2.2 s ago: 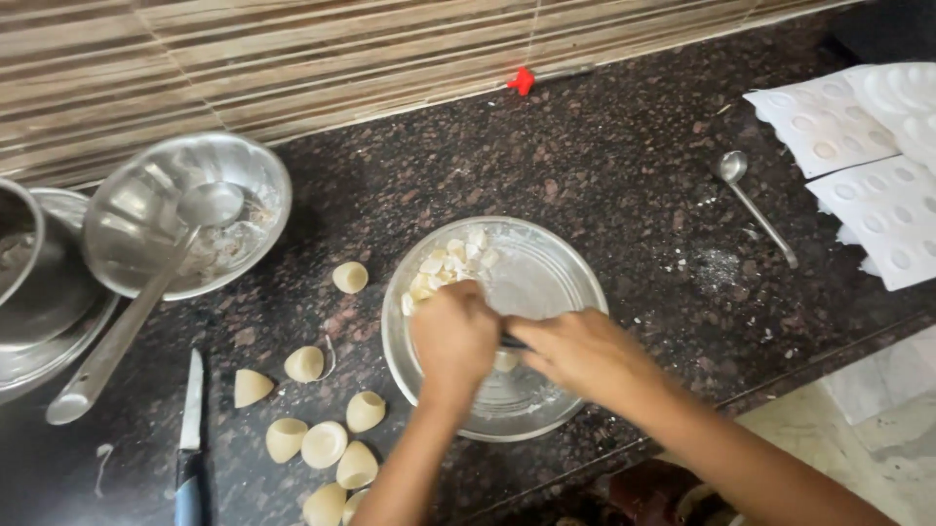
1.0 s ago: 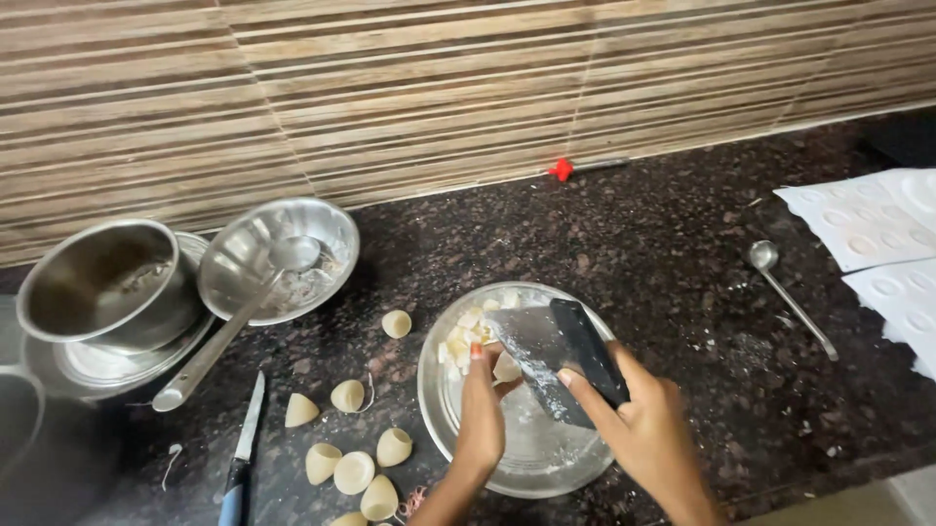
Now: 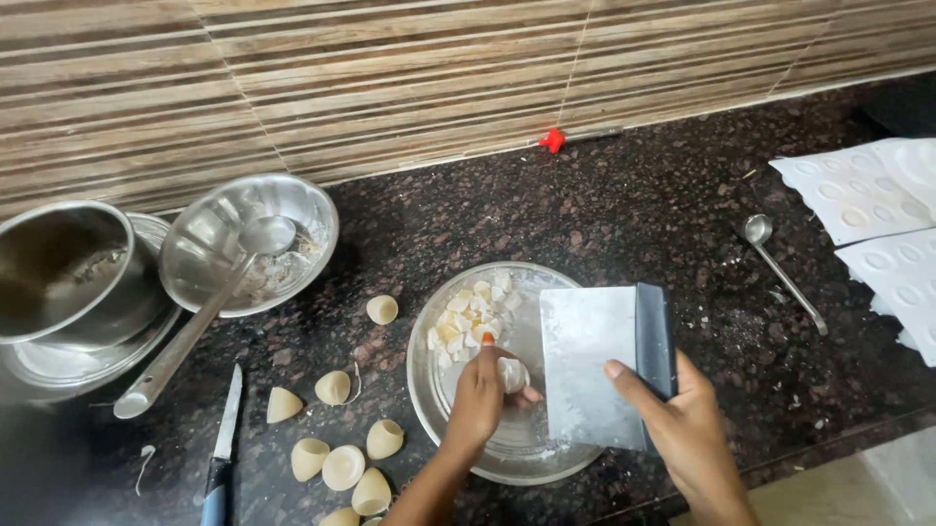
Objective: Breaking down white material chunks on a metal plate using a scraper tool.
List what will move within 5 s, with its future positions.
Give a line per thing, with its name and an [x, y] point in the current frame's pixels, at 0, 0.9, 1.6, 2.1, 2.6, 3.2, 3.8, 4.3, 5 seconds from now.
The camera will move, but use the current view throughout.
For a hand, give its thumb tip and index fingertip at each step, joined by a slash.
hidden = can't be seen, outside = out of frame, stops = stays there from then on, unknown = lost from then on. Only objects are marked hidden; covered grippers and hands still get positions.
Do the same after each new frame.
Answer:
metal bench scraper with black handle: [605, 365] [570, 373] [540, 334] [516, 356] [567, 347] [509, 356] [526, 380] [536, 381] [518, 397]
off-white waxy chunk: [512, 376] [499, 393] [499, 389] [494, 392] [500, 392] [496, 393] [510, 415] stops
left hand: [486, 340]/[525, 373] [504, 407]/[491, 377] [502, 405]/[483, 387] [505, 407]/[485, 388] [504, 410]/[485, 386] [505, 408]/[484, 387] [502, 336]/[492, 314] [533, 337]/[506, 361] [508, 357]/[495, 375]
right hand: [613, 370]/[615, 354] [578, 382]/[587, 364] [535, 358]/[555, 342] [529, 381]/[550, 343] [563, 357]/[574, 338] [533, 379]/[544, 356] [531, 403]/[531, 371] [533, 399]/[542, 378] [535, 409]/[536, 391]

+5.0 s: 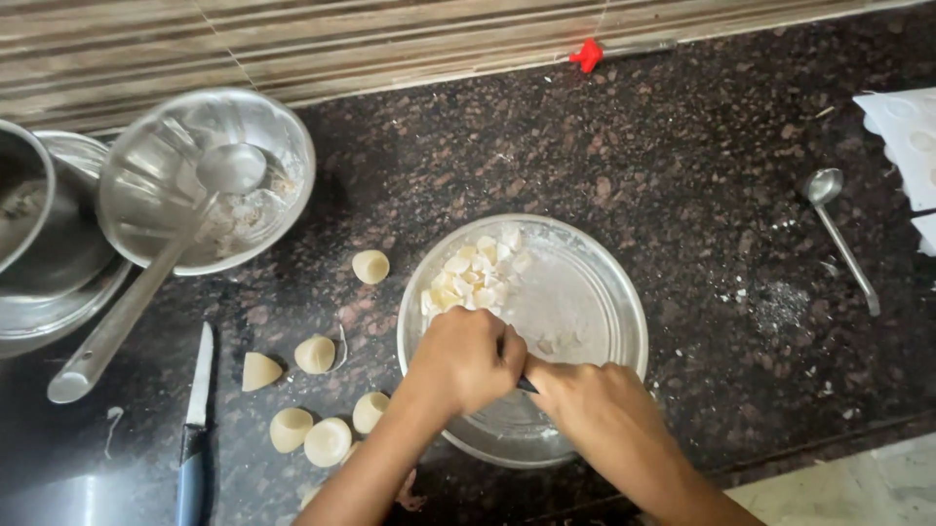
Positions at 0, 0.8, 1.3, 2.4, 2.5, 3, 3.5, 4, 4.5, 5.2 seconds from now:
metal bench scraper with black handle: [522, 383] [558, 356] [546, 365] [518, 356] [512, 353] [509, 345] [539, 350] [518, 367] [502, 366] [498, 355]
off-white waxy chunk: [507, 391] [502, 388] [489, 390] [484, 384] [484, 384] [484, 384] [484, 384] hidden hidden hidden
left hand: [515, 341]/[498, 357] [493, 396]/[483, 388] [494, 407]/[482, 381] [486, 303]/[518, 290] [481, 301]/[516, 311] [476, 299]/[507, 317] [469, 366]/[441, 325] [500, 403]/[475, 386] [464, 315]/[450, 278] [469, 312]/[485, 337]
right hand: [539, 395]/[543, 375] [570, 373]/[586, 350] [558, 383]/[581, 362] [519, 379]/[531, 357] [516, 376]/[526, 352] [516, 365]/[523, 335] [549, 371]/[570, 357] [532, 393]/[555, 373] [519, 396]/[528, 363] [514, 382]/[512, 334]

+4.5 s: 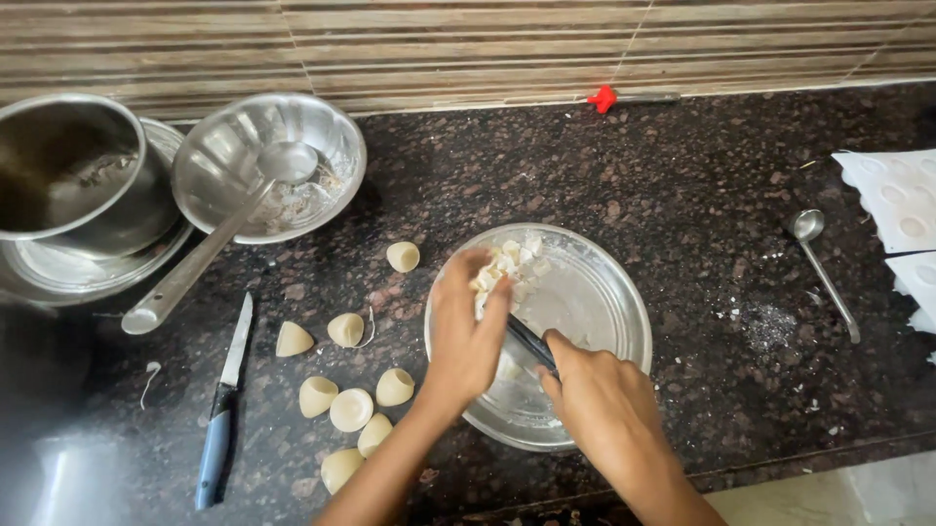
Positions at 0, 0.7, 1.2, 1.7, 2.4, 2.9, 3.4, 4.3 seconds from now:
metal bench scraper with black handle: [526, 345] [522, 336] [509, 347] [531, 355] [515, 361] [570, 316] [542, 345] [540, 350]
left hand: [500, 291]/[489, 261] [499, 296]/[512, 319] [483, 309]/[496, 331] [500, 313]/[512, 339] [485, 321]/[498, 344] [500, 378]/[496, 340] [503, 374]/[478, 338] [505, 310]/[524, 329]
right hand: [541, 372]/[549, 345] [535, 362]/[534, 321] [532, 371]/[531, 335] [542, 373]/[543, 342] [530, 376]/[533, 352] [582, 343]/[594, 332] [558, 368]/[575, 353] [544, 370]/[550, 337]

